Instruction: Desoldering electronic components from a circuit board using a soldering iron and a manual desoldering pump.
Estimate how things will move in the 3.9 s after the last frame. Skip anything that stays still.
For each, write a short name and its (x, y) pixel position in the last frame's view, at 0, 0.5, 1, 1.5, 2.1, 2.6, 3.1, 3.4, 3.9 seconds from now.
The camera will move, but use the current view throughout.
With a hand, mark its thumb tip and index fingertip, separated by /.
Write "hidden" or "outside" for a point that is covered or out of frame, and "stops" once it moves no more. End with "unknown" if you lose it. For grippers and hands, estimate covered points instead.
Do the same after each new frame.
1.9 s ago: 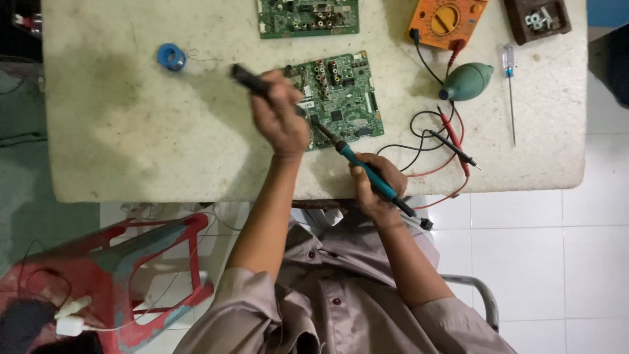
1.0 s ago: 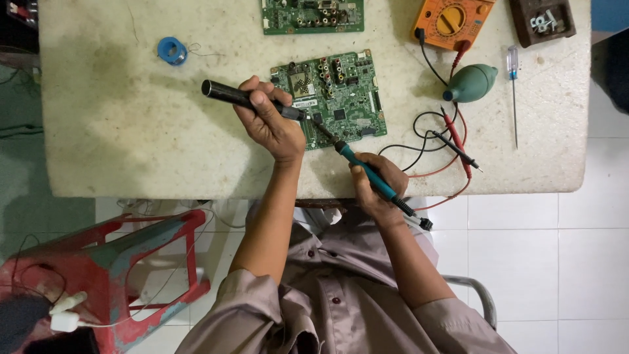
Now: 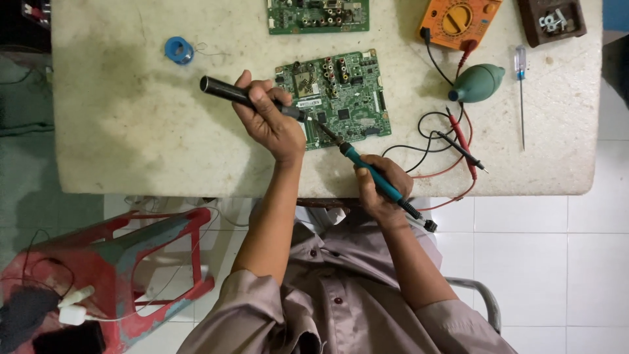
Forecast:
black desoldering pump: (255, 99) (255, 100) (260, 98) (301, 93) (252, 99) (254, 98) (264, 96) (302, 93) (249, 103)
left hand: (255, 94)/(246, 76) (255, 95)/(247, 77) (262, 94)/(255, 75) (311, 85)/(308, 68) (253, 93)/(243, 75) (257, 92)/(248, 73) (268, 91)/(260, 72) (308, 85)/(305, 67) (249, 96)/(238, 77)

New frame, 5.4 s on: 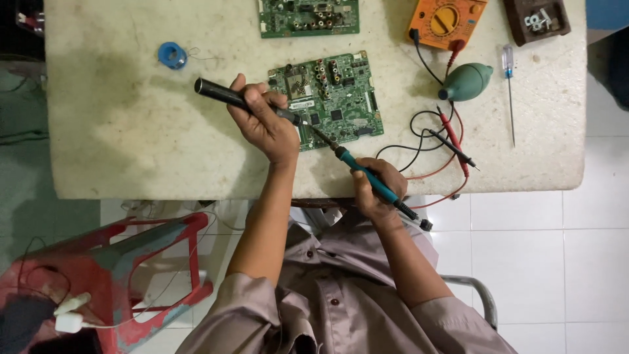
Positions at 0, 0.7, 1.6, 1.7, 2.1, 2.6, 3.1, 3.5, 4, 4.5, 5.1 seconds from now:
black desoldering pump: (249, 103) (247, 106) (243, 103) (239, 110) (245, 108) (254, 105) (313, 109) (250, 111) (251, 110) (262, 108) (272, 108)
teal soldering iron: (368, 175) (367, 175) (369, 176) (367, 176) (367, 175) (367, 175) (373, 178) (368, 177) (368, 177) (368, 178) (382, 167)
left hand: (251, 97)/(241, 79) (250, 99)/(241, 82) (248, 96)/(236, 80) (241, 103)/(229, 87) (247, 101)/(236, 85) (257, 98)/(247, 81) (320, 97)/(318, 90) (252, 106)/(241, 88) (253, 104)/(242, 85) (268, 102)/(261, 86) (276, 104)/(277, 89)
right hand: (358, 169)/(359, 162) (356, 168)/(357, 161) (360, 169)/(360, 162) (358, 169)/(359, 164) (357, 168)/(358, 161) (358, 167)/(359, 162) (365, 171)/(366, 165) (360, 170)/(362, 165) (360, 170)/(360, 164) (360, 169)/(361, 163) (382, 170)/(378, 149)

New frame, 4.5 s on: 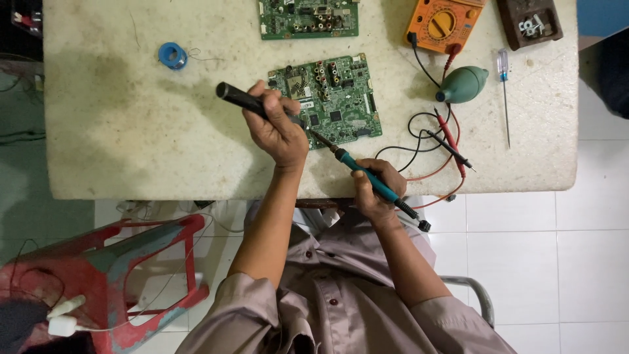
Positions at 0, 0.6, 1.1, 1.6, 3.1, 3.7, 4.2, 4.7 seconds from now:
black desoldering pump: (262, 107) (273, 107) (243, 108) (242, 104) (259, 106) (259, 106) (263, 102) (251, 106)
teal soldering iron: (368, 177) (381, 167) (380, 168) (374, 171) (367, 177) stops
left hand: (268, 102)/(262, 85) (278, 104)/(278, 89) (238, 96)/(244, 85) (228, 87)/(233, 77) (265, 98)/(274, 97) (264, 97)/(277, 99) (274, 91)/(278, 94) (255, 93)/(263, 96)
right hand: (360, 168)/(360, 163) (382, 170)/(377, 148) (377, 170)/(372, 150) (371, 172)/(364, 154) (358, 170)/(354, 159) stops

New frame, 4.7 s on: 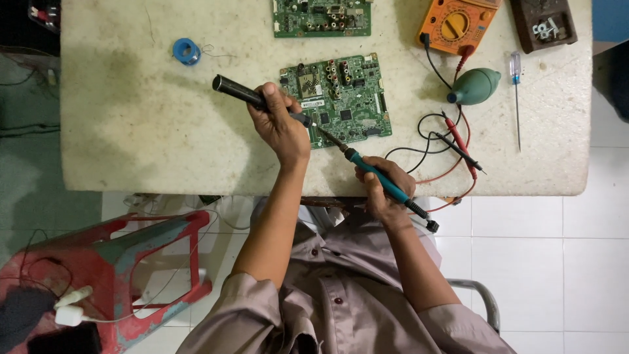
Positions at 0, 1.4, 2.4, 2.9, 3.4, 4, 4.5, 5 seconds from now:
black desoldering pump: (263, 102) (273, 107) (272, 83) (269, 79) (275, 83) (271, 82) (277, 79) (278, 81)
teal soldering iron: (378, 177) (380, 176) (391, 113) (397, 126) (399, 123) (368, 164) (362, 171) (362, 171)
green circuit board with white and yellow labels: (337, 100) (337, 100) (337, 82) stops
left hand: (268, 90)/(276, 93) (285, 97)/(288, 99) (275, 56)/(284, 73) (274, 72)/(284, 71) (283, 75)/(291, 72) (276, 77)/(283, 69) (286, 74)/(294, 71) (286, 76)/(293, 67)
right hand: (369, 171)/(363, 160) (375, 170)/(369, 159) (376, 113)/(381, 102) (383, 118)/(380, 116) (384, 116)/(379, 115) (348, 148)/(356, 143) (345, 153)/(350, 148) (345, 153)/(347, 149)

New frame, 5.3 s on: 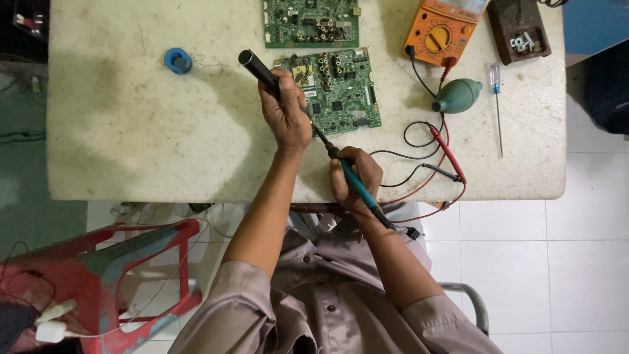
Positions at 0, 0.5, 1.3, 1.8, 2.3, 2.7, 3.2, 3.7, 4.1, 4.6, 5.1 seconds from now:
black desoldering pump: (276, 88) (293, 90) (272, 93) (318, 94) (261, 95) (271, 95) (294, 97) (238, 99) (243, 89) (245, 86) (252, 83)
teal soldering iron: (352, 177) (357, 179) (353, 179) (356, 181) (355, 180) (355, 180) (357, 177) (342, 166) (337, 166) stops
left hand: (283, 83)/(292, 76) (303, 82)/(309, 83) (277, 85)/(286, 86) (329, 87)/(327, 90) (264, 88)/(274, 83) (275, 88)/(284, 87) (304, 90)/(309, 87) (229, 91)/(245, 87) (238, 82)/(252, 78) (241, 78)/(256, 77) (254, 75)/(266, 76)
right hand: (335, 160)/(338, 156) (342, 161)/(345, 158) (338, 162)/(341, 157) (342, 164)/(344, 159) (341, 162)/(342, 158) (339, 162)/(341, 157) (343, 159)/(349, 154) (326, 149)/(331, 143) (320, 151)/(326, 145) stops

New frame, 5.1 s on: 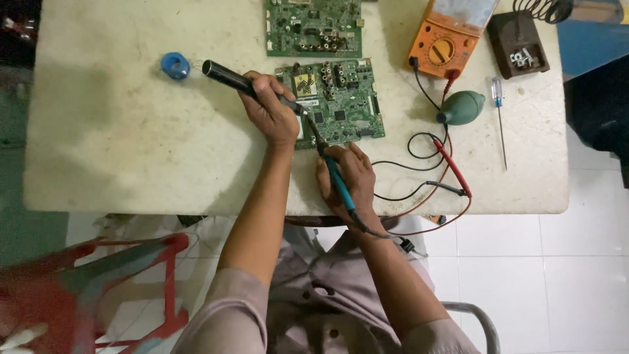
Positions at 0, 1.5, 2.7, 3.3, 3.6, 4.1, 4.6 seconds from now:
black desoldering pump: (255, 89) (260, 81) (266, 78) (260, 81) (262, 81) stops
left hand: (257, 81)/(269, 82) (269, 77)/(276, 76) (278, 74)/(284, 77) (269, 76)/(277, 78) (271, 76)/(279, 76) stops

